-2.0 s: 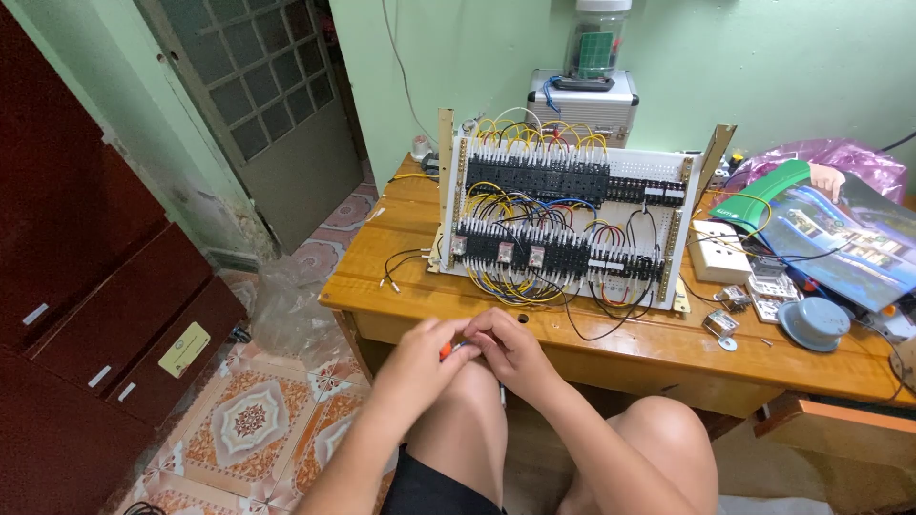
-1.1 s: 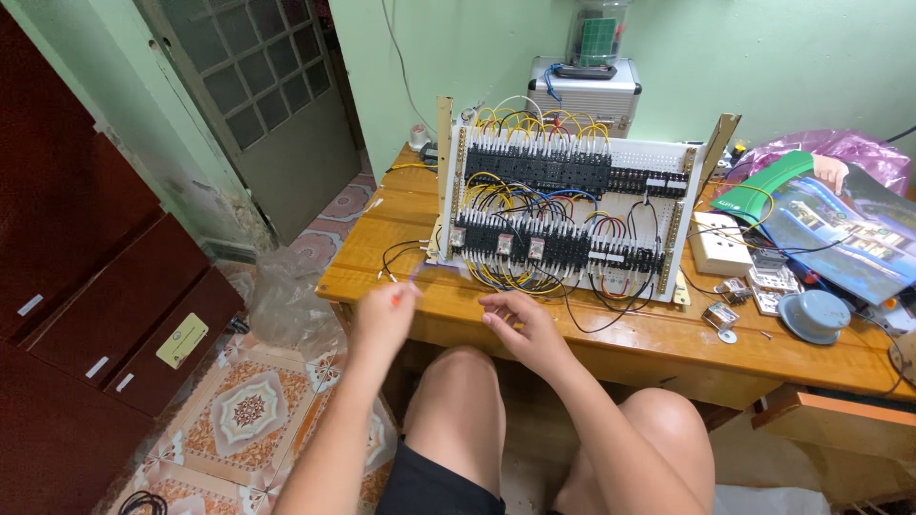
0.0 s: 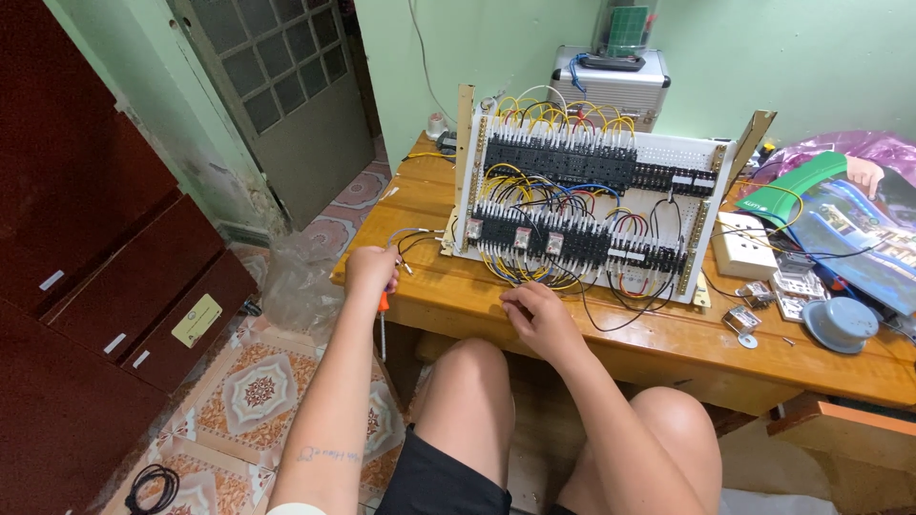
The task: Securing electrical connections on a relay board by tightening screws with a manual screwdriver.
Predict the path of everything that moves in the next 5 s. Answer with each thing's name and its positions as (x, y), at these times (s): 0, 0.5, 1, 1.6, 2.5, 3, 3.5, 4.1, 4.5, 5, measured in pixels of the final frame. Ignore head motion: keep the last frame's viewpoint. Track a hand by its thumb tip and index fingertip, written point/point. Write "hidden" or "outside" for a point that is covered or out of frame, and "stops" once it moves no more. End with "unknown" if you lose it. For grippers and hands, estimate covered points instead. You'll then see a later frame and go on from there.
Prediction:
orange and blue screwdriver: (384, 302) (448, 279) (445, 244) (464, 252) (466, 248) (467, 246) (462, 248) (468, 241) (455, 245) (449, 246)
left hand: (394, 253)/(399, 262) (434, 246)/(443, 223) (459, 243)/(465, 234) (474, 265)/(482, 255) (478, 256)/(464, 238) (474, 254)/(464, 208) (474, 245)/(454, 210) (473, 243)/(456, 198) (470, 241)/(455, 211) (463, 243)/(429, 204)
right hand: (506, 307)/(502, 300) (490, 289)/(490, 283) (496, 270)/(492, 267) (482, 263)/(488, 257) (483, 256)/(483, 257) (478, 256)/(480, 250) (479, 253)/(483, 260) (481, 256)/(485, 264) (482, 256)/(489, 264) (485, 253)/(488, 255)

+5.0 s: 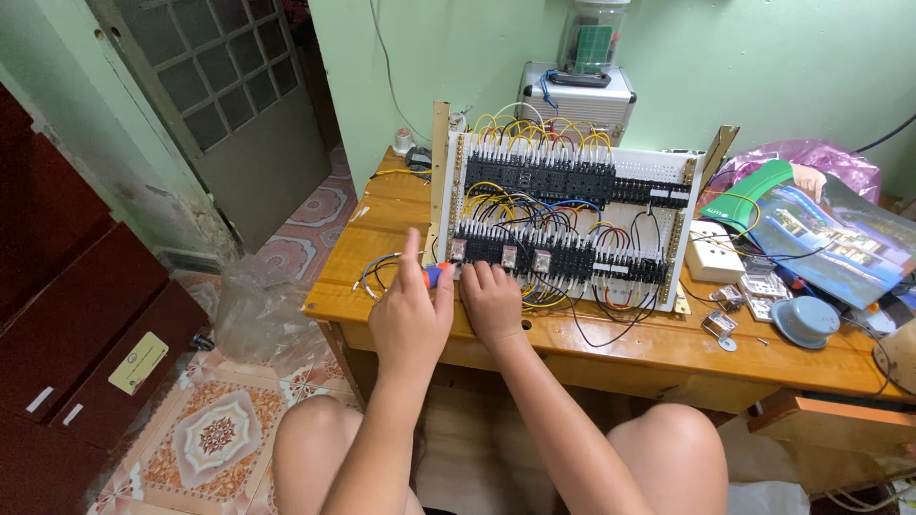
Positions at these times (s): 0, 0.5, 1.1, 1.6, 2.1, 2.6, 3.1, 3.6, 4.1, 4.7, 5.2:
orange and blue screwdriver: (437, 273) (441, 272) (444, 286) (433, 313) (439, 304) (452, 287) (470, 301) (467, 299) (452, 264) (481, 267) (489, 268)
short yellow wire: hidden hidden hidden hidden (475, 281) (477, 283) (483, 294) (483, 292) (487, 305) (489, 304) hidden
left hand: (451, 269)/(412, 229) (452, 273)/(425, 228) (458, 276)/(459, 273) (458, 273)/(458, 272) (464, 274)/(459, 276) (468, 292)/(466, 295) (482, 310)/(477, 307) (482, 313)/(477, 308) (464, 257)/(454, 258) (493, 264)/(483, 269) (499, 272)/(496, 270)
right hand: (465, 274)/(469, 276) (462, 276)/(467, 277) (466, 283)/(468, 280) (471, 288)/(466, 279) (488, 297)/(482, 293) (487, 295)/(484, 293) (491, 318)/(488, 302) stops

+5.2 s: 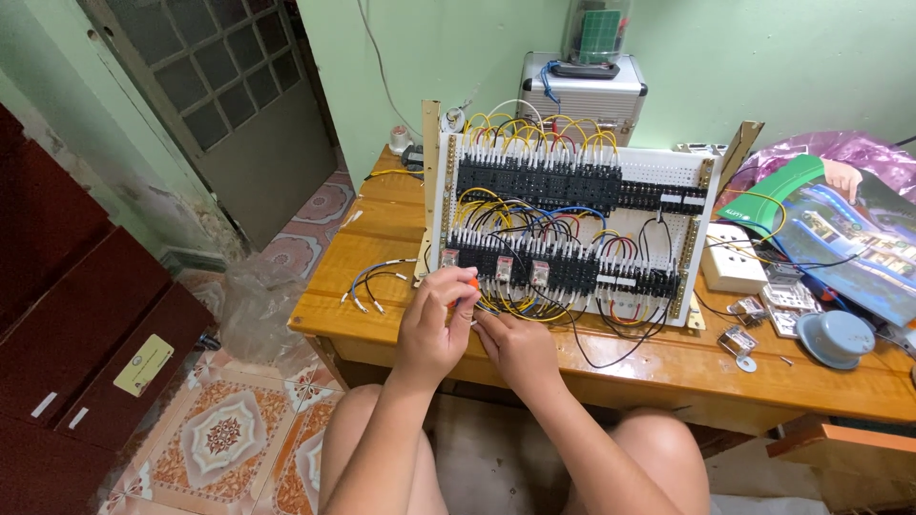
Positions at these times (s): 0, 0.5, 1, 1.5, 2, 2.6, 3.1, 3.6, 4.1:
orange and blue screwdriver: (467, 288) (481, 290) (487, 299) (495, 296) (482, 299) (364, 447) (386, 473) (386, 473) (380, 447)
short yellow wire: hidden hidden hidden hidden hidden (436, 333) (371, 292) (357, 287) (369, 293)
left hand: (477, 292)/(474, 290) (496, 305)/(498, 293) (507, 301)/(479, 274) (502, 299)/(491, 245) (498, 303)/(477, 263) (328, 445)/(341, 440) (364, 471)/(368, 459) (370, 471)/(369, 457) (361, 460)/(357, 444)
right hand: (480, 326)/(479, 321) (493, 333)/(494, 333) (490, 337)/(491, 329) (486, 331)/(488, 331) (466, 325)/(469, 320) (449, 333)/(430, 331) (390, 288)/(379, 286) (375, 294)/(355, 278) (464, 315)/(459, 305)

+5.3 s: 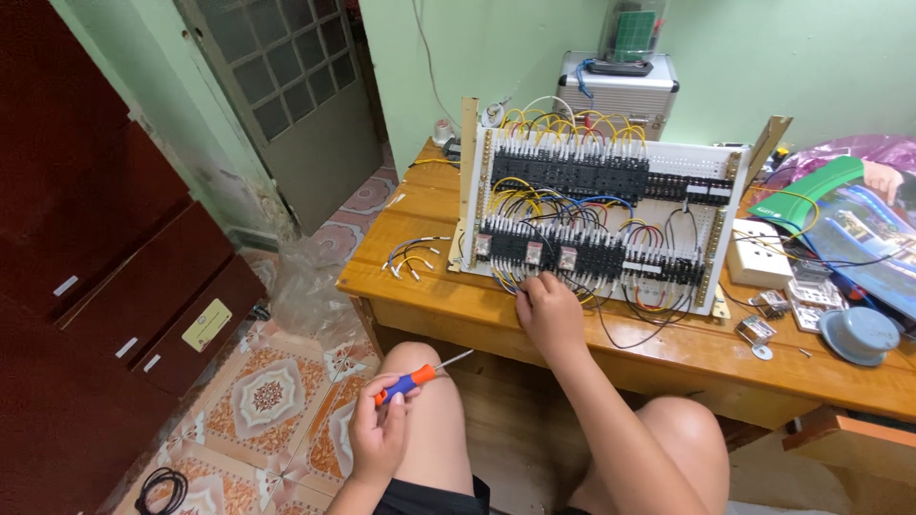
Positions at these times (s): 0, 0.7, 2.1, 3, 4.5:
orange and blue screwdriver: (412, 381) (466, 278) (479, 273) (483, 272) (493, 273)
left hand: (397, 397)/(398, 382) (466, 295)/(467, 272) (492, 278)/(473, 254) (479, 285)/(484, 239) (486, 282)/(502, 239)
right hand: (521, 292)/(524, 290) (504, 286)/(509, 281) (503, 289)/(501, 285) (505, 290)/(502, 288) (495, 290)/(496, 285)

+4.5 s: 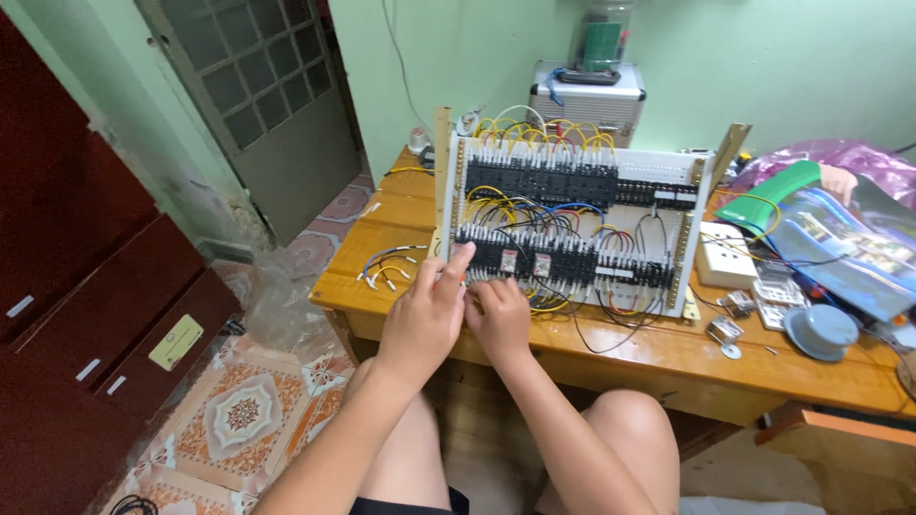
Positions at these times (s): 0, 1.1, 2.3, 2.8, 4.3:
orange and blue screwdriver: (465, 282) hidden (538, 291) (532, 291) (393, 445)
yellow jumper wire: hidden (536, 319) hidden hidden (361, 273)
left hand: (459, 291)/(473, 247) (533, 319)/(555, 294) (550, 319)/(567, 274) (556, 313)/(557, 277) (369, 437)/(375, 432)
right hand: (471, 298)/(471, 293) (514, 351)/(513, 347) (489, 365)/(484, 353) (474, 379)/(470, 374) (361, 285)/(358, 276)

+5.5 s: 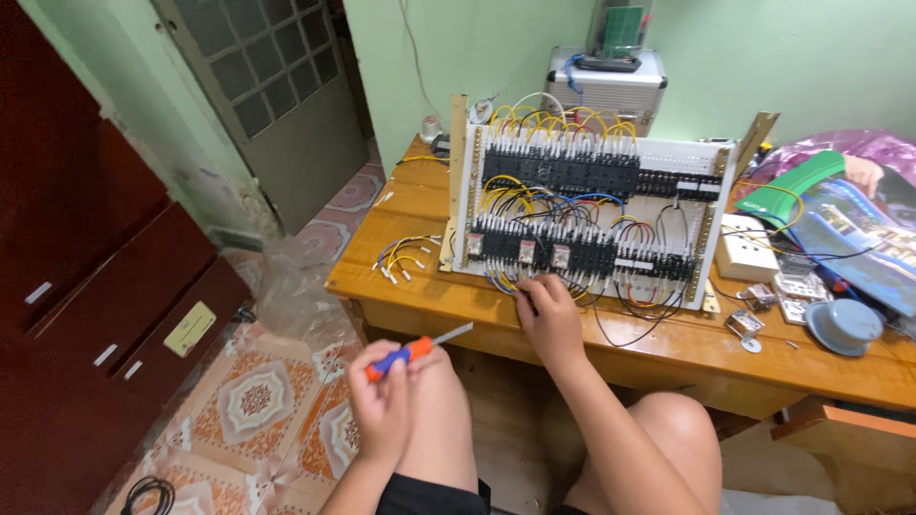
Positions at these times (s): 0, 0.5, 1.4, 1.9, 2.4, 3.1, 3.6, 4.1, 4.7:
orange and blue screwdriver: (408, 353) (464, 277) (482, 266) (492, 260) (489, 261) (488, 269) (516, 285) (571, 288) hidden
yellow jumper wire: (510, 286) (501, 281) hidden hidden hidden (552, 299) (568, 300) (571, 306) hidden
left hand: (398, 365)/(389, 355) (470, 290)/(463, 280) (500, 274)/(492, 260) (499, 269)/(489, 229) (500, 275)/(486, 219) (491, 280)/(498, 233) (521, 294)/(526, 260) (570, 298)/(585, 274) (598, 302)/(614, 285)
right hand: (516, 294)/(520, 285) (498, 285)/(501, 278) (495, 271)/(495, 265) (492, 270)/(496, 270) (492, 274)/(498, 275) (505, 320)/(511, 320) (551, 339)/(555, 339) (540, 341)/(539, 338) (539, 342)/(534, 328)

